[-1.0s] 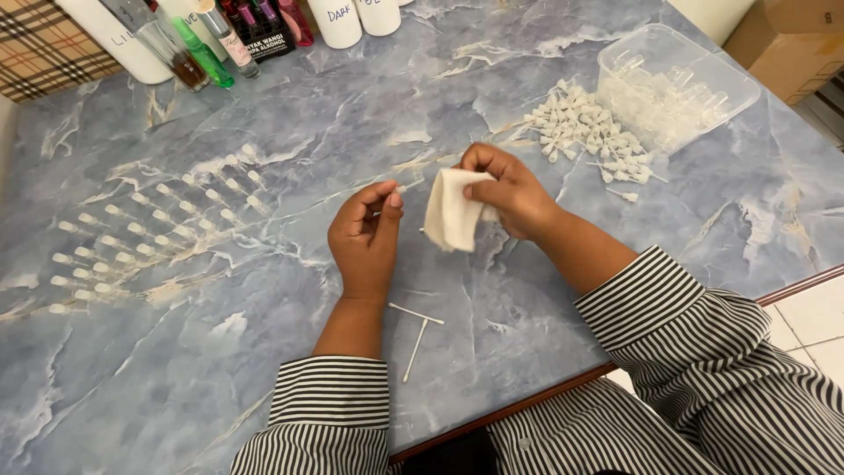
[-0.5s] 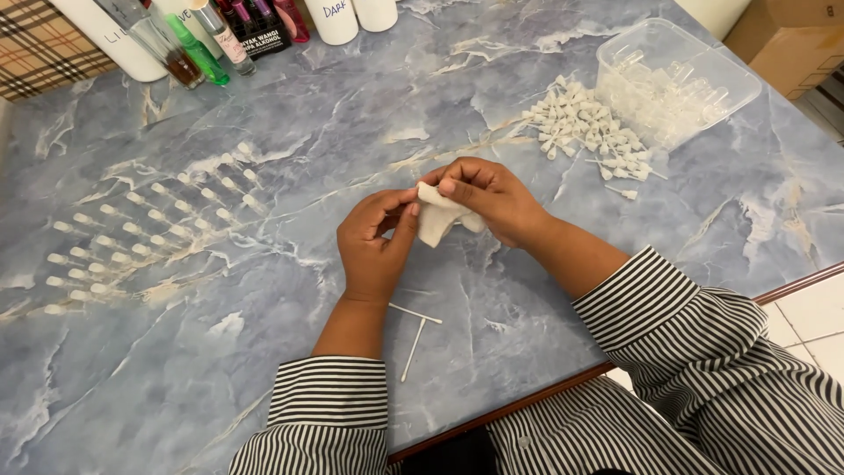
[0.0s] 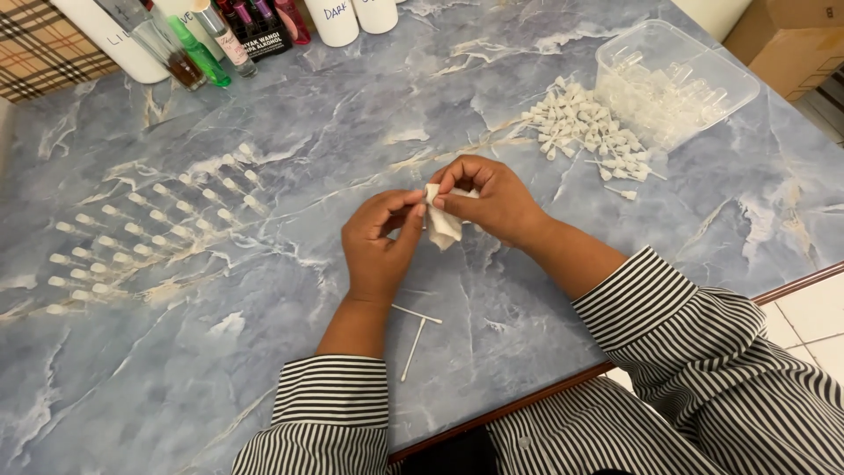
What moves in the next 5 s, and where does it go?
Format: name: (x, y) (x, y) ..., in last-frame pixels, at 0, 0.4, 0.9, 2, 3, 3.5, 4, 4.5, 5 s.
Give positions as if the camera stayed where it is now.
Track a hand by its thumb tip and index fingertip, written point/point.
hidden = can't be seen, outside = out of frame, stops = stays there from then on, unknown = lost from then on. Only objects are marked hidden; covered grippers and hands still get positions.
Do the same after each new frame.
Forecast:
white folded cloth: (442, 220) (443, 220) (447, 221) (439, 273) stops
white cotton swab: hidden hidden (430, 228) (440, 230) (434, 198) (435, 192) (450, 222) stops
small translucent vial cap: (413, 194) (419, 197) (394, 191) (407, 195) (415, 203) (415, 197) (416, 193) (424, 143) (417, 173)
left hand: (424, 204)/(420, 194) (410, 200)/(412, 189) (394, 196)/(390, 176) (410, 200)/(402, 183) (419, 207)/(416, 190) (415, 206)/(412, 184) (417, 201)/(404, 176) (421, 178)/(403, 146) (422, 187)/(416, 168)
right hand: (430, 203)/(439, 193) (431, 206)/(439, 195) (437, 202)/(442, 191) (453, 228)/(458, 222) (443, 192)/(449, 192) (446, 189)/(446, 190) (432, 198)/(421, 176) (429, 147)/(425, 136) (422, 168)/(414, 160)

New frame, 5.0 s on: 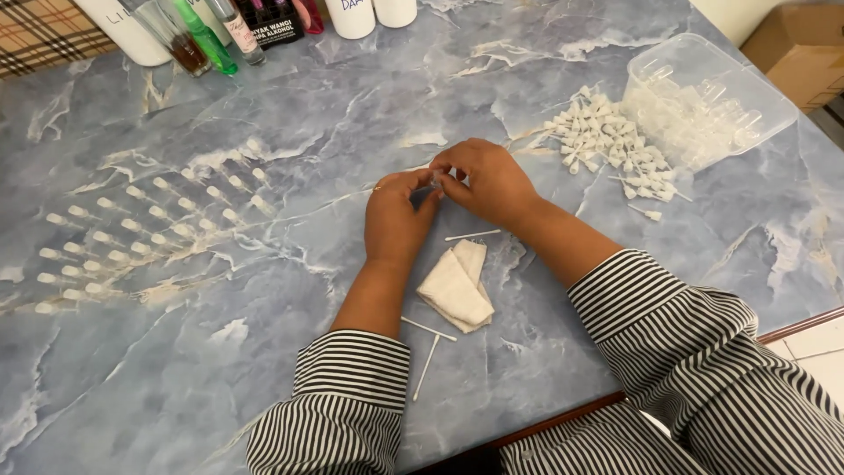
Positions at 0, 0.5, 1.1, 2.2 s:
small translucent vial cap: (437, 179) (434, 174) (431, 166) (438, 158)
left hand: (441, 194)/(435, 174) (439, 194)/(432, 180) (440, 183)/(441, 172) (431, 178)/(412, 159)
right hand: (442, 175)/(435, 167) (436, 179)/(436, 178) (439, 196)/(425, 155) (448, 160)/(439, 138)

